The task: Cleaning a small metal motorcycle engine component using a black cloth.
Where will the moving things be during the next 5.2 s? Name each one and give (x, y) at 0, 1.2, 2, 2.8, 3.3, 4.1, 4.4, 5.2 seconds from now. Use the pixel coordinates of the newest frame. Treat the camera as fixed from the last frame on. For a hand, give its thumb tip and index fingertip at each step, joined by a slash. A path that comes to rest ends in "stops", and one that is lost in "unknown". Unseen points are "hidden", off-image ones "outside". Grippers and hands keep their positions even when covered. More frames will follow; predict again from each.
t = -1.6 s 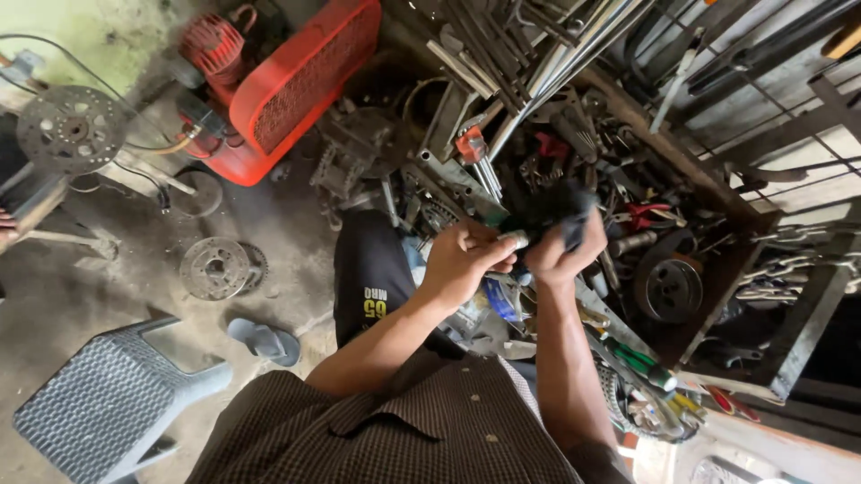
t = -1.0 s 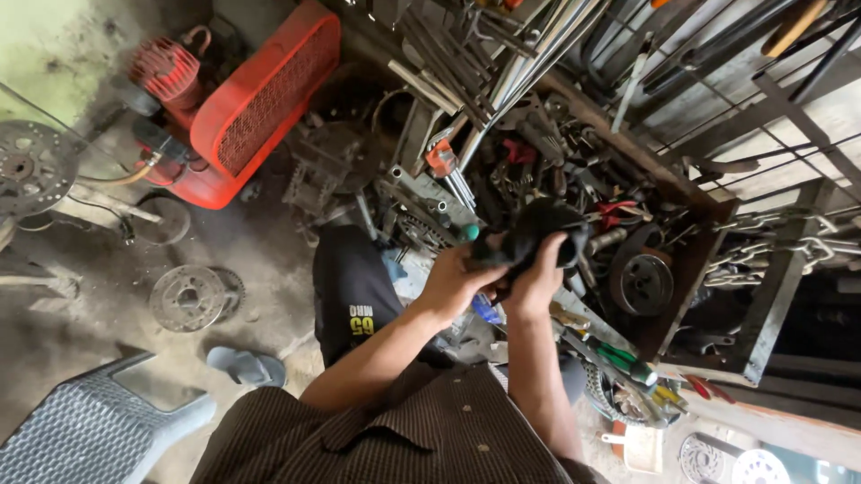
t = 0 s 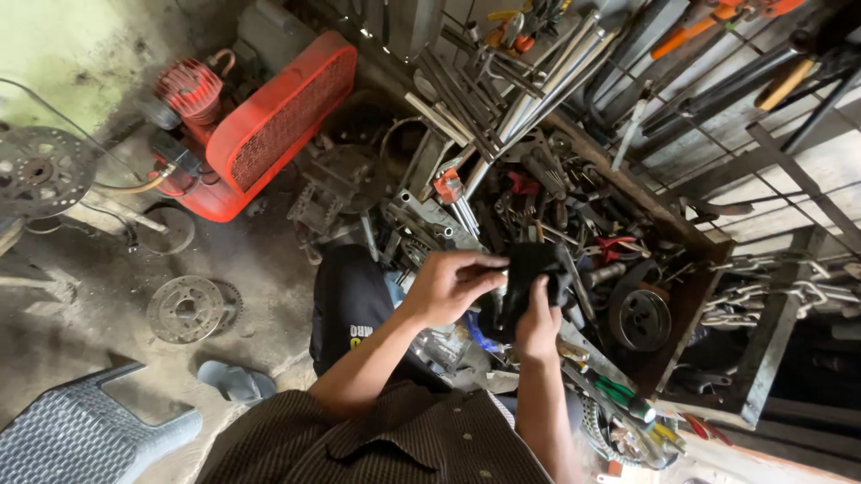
black cloth: (525, 280) (564, 268) (580, 286) (539, 290) (548, 275) (543, 280) (526, 304) (551, 288)
metal socket with extension shaft: (492, 276) (518, 275) hidden hidden (523, 282) hidden hidden (546, 259)
left hand: (499, 281)/(504, 266) (518, 291)/(513, 265) (508, 287)/(502, 317) (511, 272)/(498, 288) (526, 258)/(504, 266) (553, 270)/(539, 248) (555, 291)/(550, 267) (556, 270)/(555, 254)
right hand: (534, 281)/(527, 263) (572, 301)/(553, 268) (628, 301)/(561, 276) (571, 288)/(538, 282) (579, 277)/(550, 266) (548, 295)/(538, 278) (536, 309)/(530, 289) (528, 295)/(530, 287)

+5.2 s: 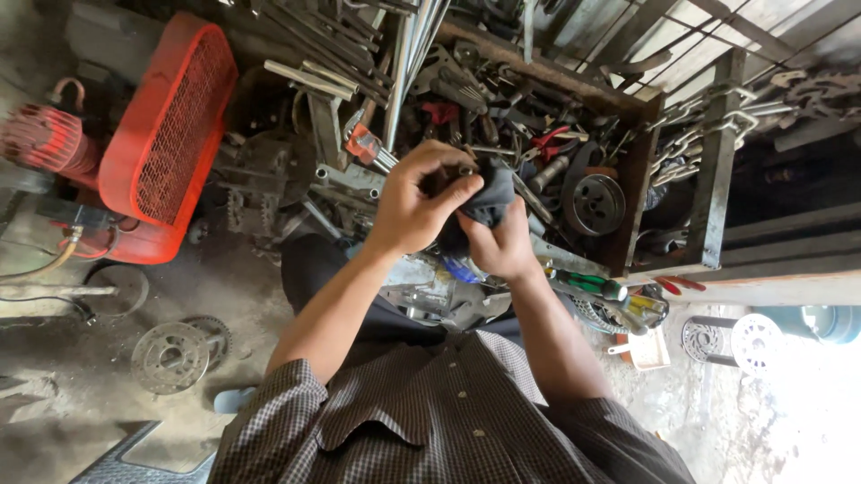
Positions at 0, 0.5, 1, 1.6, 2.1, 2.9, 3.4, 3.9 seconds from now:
black cloth: (484, 199) (485, 186) (484, 189) (482, 195) (468, 182) (482, 181) (512, 179) (490, 165)
metal socket with extension shaft: (461, 172) (461, 162) (462, 166) (456, 180) (432, 164) (438, 191) (477, 210) (453, 193)
left hand: (475, 180)/(469, 163) (472, 177)/(471, 159) (467, 179)/(471, 158) (465, 186)/(471, 162) (454, 168)/(442, 154) (453, 195)/(449, 182) (477, 219)/(469, 210) (439, 202)/(444, 195)
right hand: (465, 215)/(465, 206) (462, 204)/(461, 188) (465, 204)/(464, 195) (461, 213)/(461, 204) (436, 199)/(449, 189) (480, 181)/(473, 194) (557, 146)/(520, 152) (511, 167)/(491, 157)

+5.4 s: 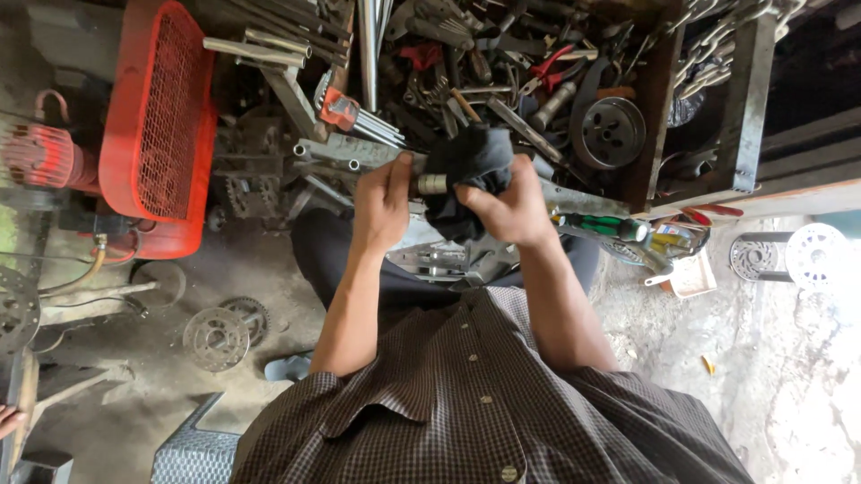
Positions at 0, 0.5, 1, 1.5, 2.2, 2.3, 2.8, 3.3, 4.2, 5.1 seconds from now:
black cloth: (468, 175) (481, 160) (474, 172) (479, 170) (472, 158) (474, 170) (466, 180) (468, 174) (439, 170) (462, 170)
metal socket with extension shaft: (424, 184) (417, 168) (420, 172) (433, 167) (451, 157) (451, 153) (478, 145) (477, 135) (397, 153) (395, 139)
left hand: (406, 155)/(414, 177) (394, 146)/(401, 176) (400, 147)/(396, 172) (419, 142)/(412, 170) (439, 166)/(454, 194) (433, 165)/(441, 199) (432, 168)/(438, 197) (431, 181)/(435, 189) (409, 141)/(399, 138) (359, 128)/(368, 119)
right hand: (460, 187)/(460, 177) (489, 160)/(485, 149) (471, 199)/(468, 181) (472, 182)/(481, 147) (482, 144)/(468, 143) (477, 154)/(463, 153) (472, 171)/(458, 175) (485, 163)/(475, 150) (430, 187)/(438, 163) (463, 174)/(462, 173)

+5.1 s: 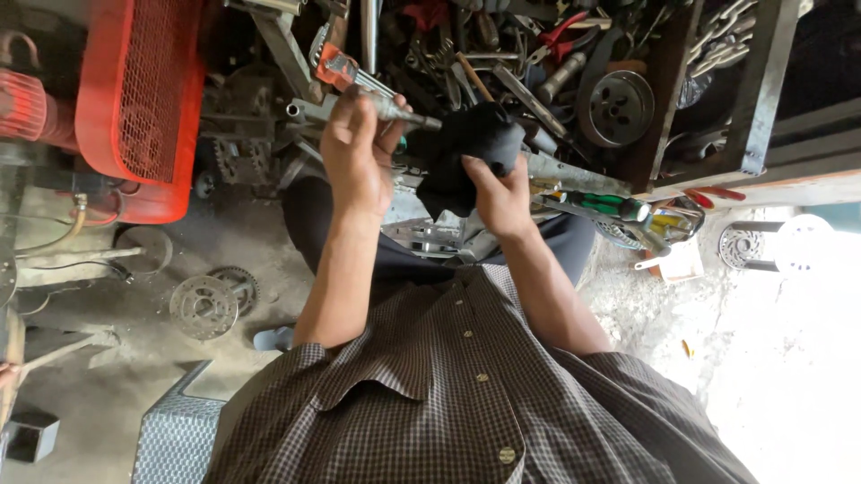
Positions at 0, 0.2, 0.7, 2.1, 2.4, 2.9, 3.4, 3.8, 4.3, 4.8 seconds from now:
black cloth: (468, 151) (470, 146) (479, 143) (474, 142) (464, 142) (452, 167) (445, 131) (445, 141) (449, 154) (453, 158)
metal socket with extension shaft: (401, 114) (419, 119) (429, 122) (416, 111) (426, 110) (422, 115) (404, 103) (412, 113) (404, 114) (414, 118)
left hand: (363, 100)/(373, 92) (397, 115)/(398, 108) (415, 128)/(403, 111) (399, 104)/(386, 90) (419, 114)/(408, 91) (421, 122)/(413, 92) (412, 108)/(397, 95) (416, 120)/(409, 97) (381, 97)/(383, 91) (393, 106)/(404, 94)
right hand: (470, 155)/(468, 154) (463, 143)/(458, 151) (466, 137)/(472, 136) (497, 119)/(482, 110) (467, 131)/(457, 126) (464, 116)/(442, 127) (427, 134)/(430, 121) (430, 137)/(429, 133) (440, 160)/(442, 161) (447, 156)/(442, 149)

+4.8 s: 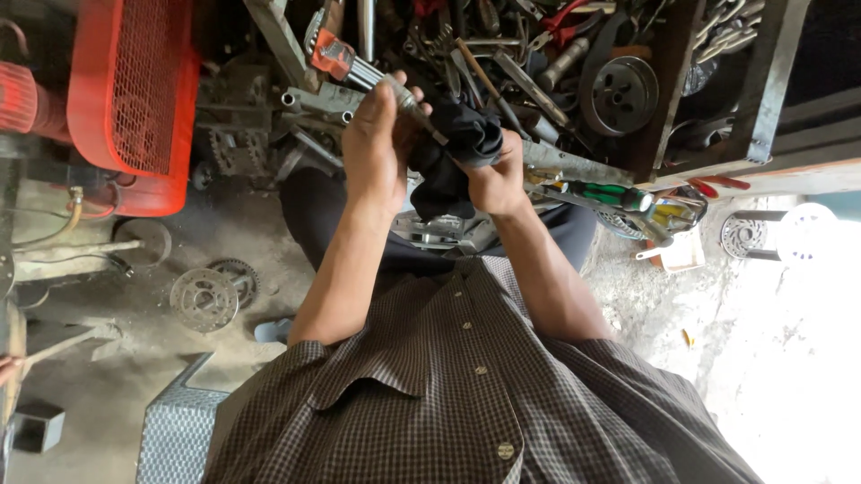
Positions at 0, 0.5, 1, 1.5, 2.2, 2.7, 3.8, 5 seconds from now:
black cloth: (455, 151) (485, 123) (480, 146) (499, 149) (486, 92) (509, 102) (511, 99) (486, 134)
metal socket with extension shaft: (414, 110) (425, 115) (438, 134) (449, 160) hidden hidden (417, 61) (576, 75)
left hand: (393, 98)/(404, 86) (422, 127)/(418, 97) (430, 148)/(421, 110) (432, 154)/(452, 136) (467, 130)/(464, 134) (477, 154)/(473, 177) (407, 89)/(424, 100) (522, 85)/(509, 74)
right hand: (448, 149)/(443, 141) (492, 129)/(500, 114) (500, 158)/(495, 99) (507, 166)/(504, 125) (524, 81)/(505, 73) (553, 67)/(525, 76) (555, 28)/(562, 24) (571, 86)/(556, 83)

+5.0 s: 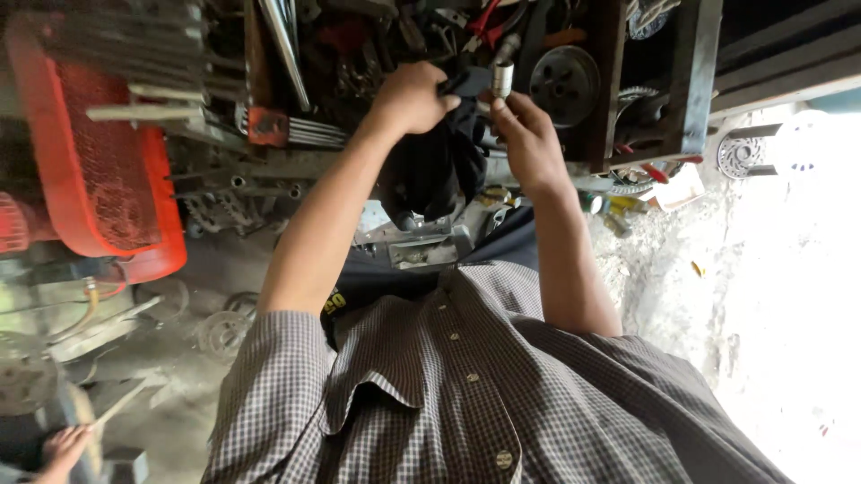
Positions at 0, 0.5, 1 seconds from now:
black cloth: (433, 159) (410, 66) (410, 78)
metal socket with extension shaft: (500, 89) (428, 60) (432, 76)
left hand: (454, 101)/(439, 89) (402, 72)/(414, 54) (412, 73)/(415, 58)
right hand: (497, 103)/(483, 100) (426, 81)/(435, 47) (423, 86)/(428, 49)

